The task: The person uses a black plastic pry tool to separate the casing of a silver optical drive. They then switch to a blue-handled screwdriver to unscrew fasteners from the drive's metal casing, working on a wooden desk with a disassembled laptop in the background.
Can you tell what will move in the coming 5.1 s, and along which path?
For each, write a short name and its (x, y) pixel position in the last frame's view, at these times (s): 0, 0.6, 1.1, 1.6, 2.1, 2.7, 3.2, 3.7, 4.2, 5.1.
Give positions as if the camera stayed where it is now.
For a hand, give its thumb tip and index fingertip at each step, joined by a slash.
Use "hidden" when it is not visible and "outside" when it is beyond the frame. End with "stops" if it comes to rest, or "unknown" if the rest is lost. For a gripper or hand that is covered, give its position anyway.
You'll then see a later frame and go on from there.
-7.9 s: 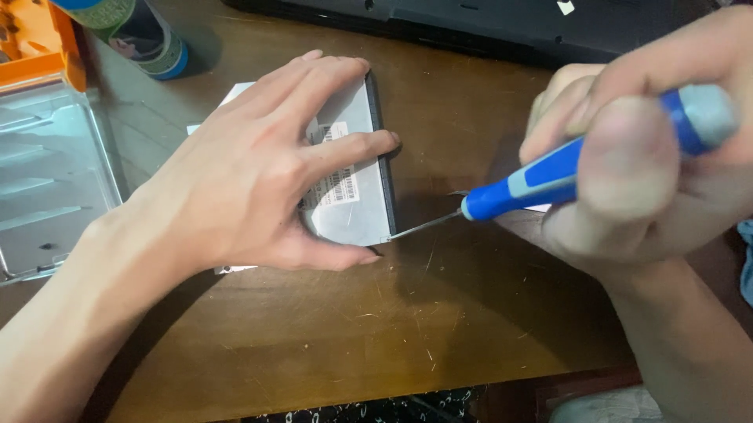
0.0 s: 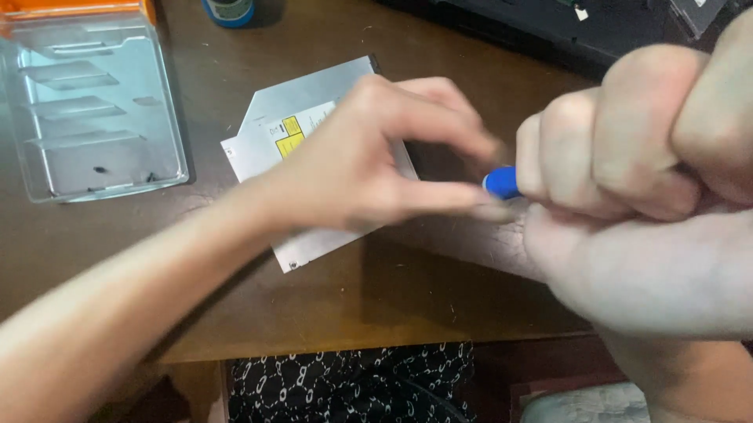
blue-handled screwdriver: (506, 182) (585, 192) (558, 194) (552, 169) (543, 197) (547, 189) (564, 198) (545, 202) (555, 206) (588, 175)
left hand: (499, 215)/(499, 175) (483, 225)/(491, 211) (476, 213)/(467, 210) (471, 211)/(469, 205) (444, 116)/(490, 113) (455, 107)/(484, 106) (456, 113)/(484, 105) (459, 111)/(486, 105) (465, 106)/(489, 104) (475, 97)/(500, 93)
right hand: (679, 161)/(698, 209) (665, 139)/(566, 81) (695, 164)/(624, 136) (674, 172)/(637, 124) (642, 195)/(600, 202) (634, 192)/(615, 205) (701, 237)/(663, 194) (662, 205)/(619, 181) (633, 193)/(595, 182) (682, 184)/(646, 203)

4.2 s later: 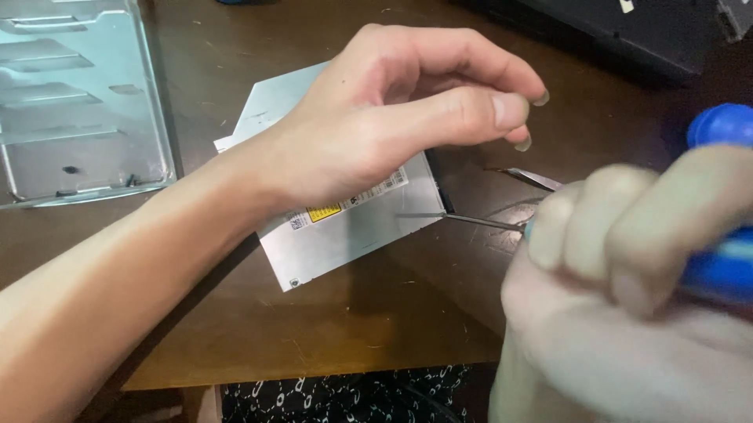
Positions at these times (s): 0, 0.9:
blue-handled screwdriver: (624, 244) (654, 198)
left hand: (513, 110)/(536, 105) (525, 97)/(549, 91)
right hand: outside/(677, 216) outside/(725, 237)

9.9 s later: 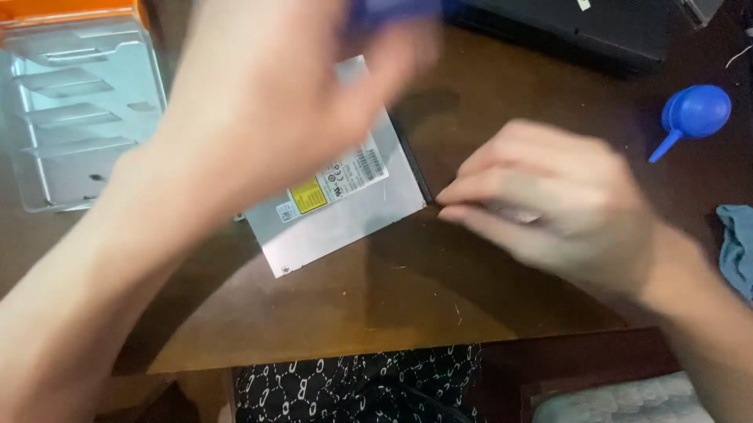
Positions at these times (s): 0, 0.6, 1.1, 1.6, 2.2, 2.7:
blue-handled screwdriver: (382, 9) (392, 112) (393, 111) (397, 99) (566, 126) (559, 130)
silver optical drive: (327, 174) (324, 170) (316, 168) (341, 176) (359, 156) (362, 162)
left hand: (417, 90)/(383, 33) (404, 192)/(346, 123) (412, 194)/(351, 121) (410, 195)/(361, 98) (420, 187)/(367, 122) (412, 196)/(361, 131)
right hand: (441, 207)/(448, 196) (426, 196)/(433, 201) (424, 204)/(433, 199) (443, 106)/(455, 70) (635, 72)/(610, 64) (580, 132)/(594, 83)

